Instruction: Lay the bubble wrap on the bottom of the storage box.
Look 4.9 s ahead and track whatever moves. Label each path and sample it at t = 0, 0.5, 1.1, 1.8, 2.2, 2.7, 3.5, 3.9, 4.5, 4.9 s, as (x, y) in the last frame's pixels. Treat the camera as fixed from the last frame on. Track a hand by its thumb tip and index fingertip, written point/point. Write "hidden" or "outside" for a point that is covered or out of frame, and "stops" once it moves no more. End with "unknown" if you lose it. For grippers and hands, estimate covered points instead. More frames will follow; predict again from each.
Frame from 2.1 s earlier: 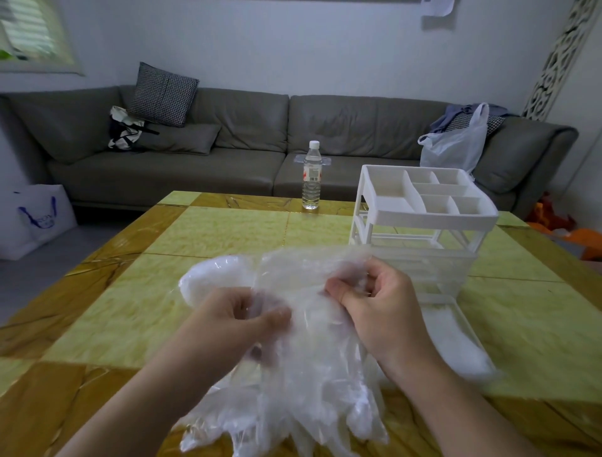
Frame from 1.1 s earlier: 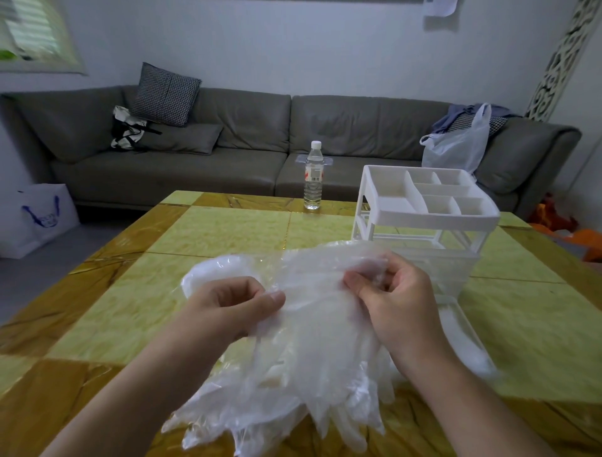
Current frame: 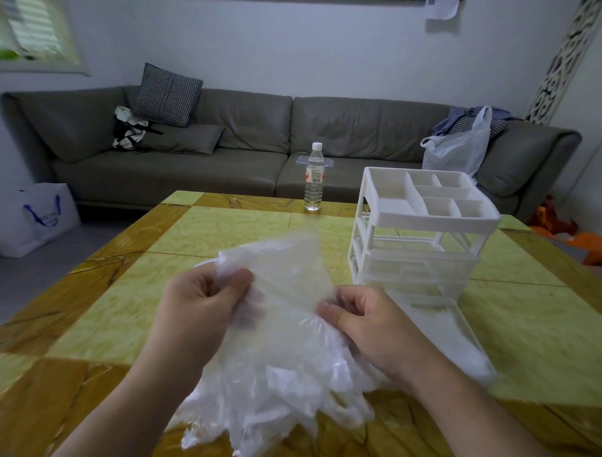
bunch of clear plastic gloves: (287, 325) (276, 305) (261, 290) (326, 322) (353, 349) (338, 362) (415, 389) (380, 367) (420, 323) (423, 337)
left hand: (249, 270)/(254, 294) (231, 258)/(234, 284) (211, 241)/(220, 264) (321, 364)/(342, 342) (327, 302)/(313, 251) (319, 318)/(306, 320) (400, 369)/(389, 346) (364, 340)/(339, 327) (435, 336)/(429, 310) (422, 360)/(405, 316)
right hand: (316, 305)/(341, 325) (327, 278)/(323, 299) (339, 355)/(330, 320) (323, 299)/(354, 307) (346, 313)/(340, 305) (353, 316)/(352, 302) (402, 344)/(407, 346) (415, 341)/(421, 341) (440, 324)/(448, 329) (459, 319)/(458, 328)

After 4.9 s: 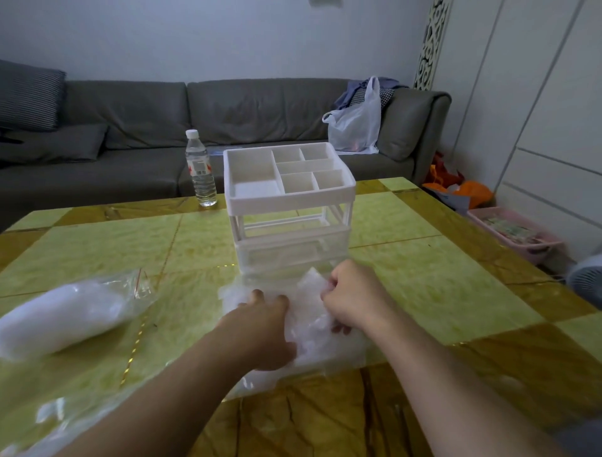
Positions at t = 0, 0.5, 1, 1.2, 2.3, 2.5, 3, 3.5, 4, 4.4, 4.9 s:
bunch of clear plastic gloves: (301, 322) (247, 300) (288, 321) (285, 321) (284, 332) (283, 332) (287, 342) (282, 333) (284, 333) (286, 330) (272, 341)
left hand: (299, 347)/(286, 304) (299, 337)/(288, 309) (305, 345)/(295, 295) (289, 348)/(267, 313) (262, 351)/(254, 348) (262, 354)/(255, 339) (276, 324)/(290, 297) (248, 346)/(261, 307) (254, 343)/(262, 310) (282, 349)/(285, 343) (225, 330)/(282, 324)
right hand: (334, 294)/(333, 304) (270, 289)/(272, 298) (303, 328)/(296, 310) (303, 345)/(305, 290) (314, 341)/(307, 290) (314, 344)/(308, 290) (298, 344)/(308, 300) (308, 344)/(306, 300) (316, 343)/(310, 295) (310, 348)/(308, 297) (313, 330)/(309, 302)

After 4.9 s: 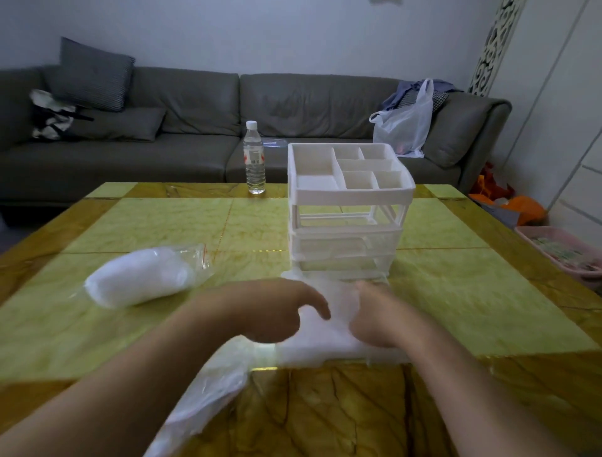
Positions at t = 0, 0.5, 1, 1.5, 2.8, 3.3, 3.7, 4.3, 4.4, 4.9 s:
bunch of clear plastic gloves: (331, 322) (296, 319) stops
bunch of clear plastic gloves: (207, 391) (170, 422) (182, 343) (182, 347) (204, 347) (206, 327) (185, 307) (189, 331) stops
left hand: (285, 307)/(335, 310) (207, 383)/(216, 383) (191, 344)/(180, 343) (185, 295)/(200, 300) (194, 288)/(196, 306) (175, 282)/(177, 290) (156, 275)/(153, 278) (172, 263)/(200, 290) (182, 264)/(209, 287) (184, 292)/(186, 280)
right hand: (359, 320)/(353, 295) (259, 383)/(224, 351) (209, 311)/(217, 330) (245, 282)/(244, 288) (228, 295)/(237, 302) (257, 282)/(264, 283) (302, 240)/(328, 239) (225, 300)/(253, 306) (225, 299)/(255, 308) (242, 291)/(256, 292)

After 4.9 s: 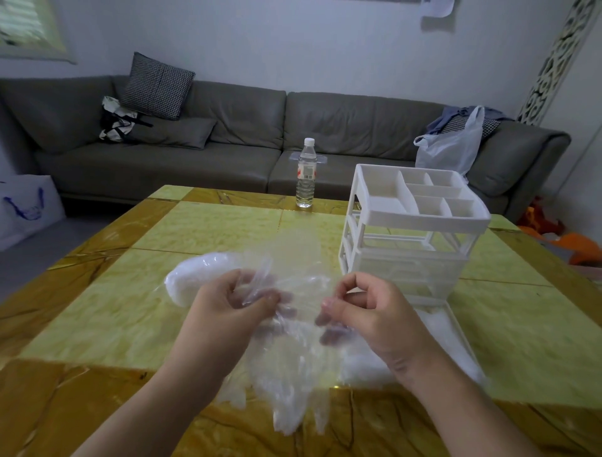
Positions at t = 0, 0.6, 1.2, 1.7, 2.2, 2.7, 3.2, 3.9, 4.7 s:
bunch of clear plastic gloves: (287, 339) (307, 365) (296, 359) (302, 364) (315, 376) (332, 351) (341, 340) (352, 327) (319, 359)
left hand: (275, 299)/(276, 288) (275, 295)/(282, 308) (277, 304)/(281, 305) (285, 311)/(291, 309) (309, 328)/(316, 348) (258, 287)/(266, 297) (305, 327)/(295, 325) (282, 345)/(276, 356) (287, 306)/(291, 313)
right hand: (326, 305)/(339, 307) (318, 325)/(317, 327) (345, 320)/(352, 320) (317, 317)/(332, 315) (316, 313)/(326, 298) (341, 299)/(346, 294) (336, 290)/(344, 292) (371, 272)/(373, 266) (332, 303)/(337, 298)

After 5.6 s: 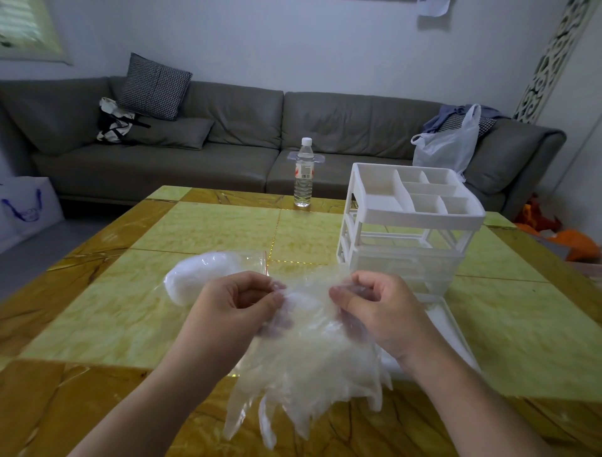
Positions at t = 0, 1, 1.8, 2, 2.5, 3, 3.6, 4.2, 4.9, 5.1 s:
bunch of clear plastic gloves: (306, 351) (303, 349) (305, 338) (318, 332) (318, 331) (309, 345) (303, 329) (311, 354) (318, 367) (316, 373)
left hand: (277, 297)/(282, 294) (285, 296)/(280, 290) (262, 283)/(259, 272) (265, 285)/(256, 262) (257, 309)/(284, 252) (290, 299)/(277, 327) (280, 288)/(280, 297) (282, 303)/(286, 296) (285, 309)/(284, 310) (302, 318)/(296, 325)
right hand: (331, 290)/(334, 294) (322, 300)/(325, 283) (341, 291)/(343, 288) (344, 280)/(355, 276) (352, 279)/(359, 271) (342, 288)/(352, 287) (358, 288)/(365, 283) (340, 308)/(338, 304) (342, 310)/(340, 309) (341, 315)/(338, 314)

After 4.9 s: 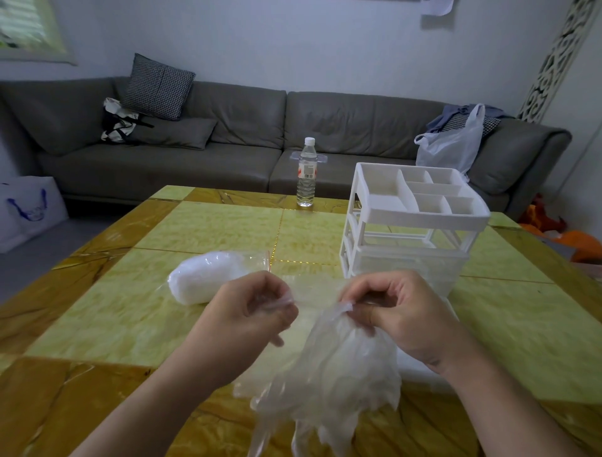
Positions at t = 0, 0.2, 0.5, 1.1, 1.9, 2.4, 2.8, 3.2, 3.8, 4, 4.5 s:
bunch of clear plastic gloves: (322, 367) (320, 373) (313, 364) (318, 360) (316, 367) (316, 378) (320, 386) (319, 362) (338, 375) (364, 387) (392, 341)
left hand: (289, 308)/(287, 310) (306, 318)/(300, 324) (289, 292)/(284, 297) (276, 282)/(283, 288) (305, 311)/(309, 303) (315, 327)/(309, 269) (310, 333)/(323, 296) (276, 320)/(280, 326) (326, 350)/(319, 352) (342, 369)/(330, 371) (356, 297)/(349, 277)
right hand: (346, 310)/(344, 309) (345, 316)/(342, 314) (348, 318)/(340, 313) (345, 305)/(344, 303) (331, 302)/(329, 301) (325, 313)/(328, 312) (321, 343)/(315, 309) (350, 314)/(366, 321) (356, 319)/(368, 322) (368, 331)/(374, 328) (434, 297)/(438, 309)

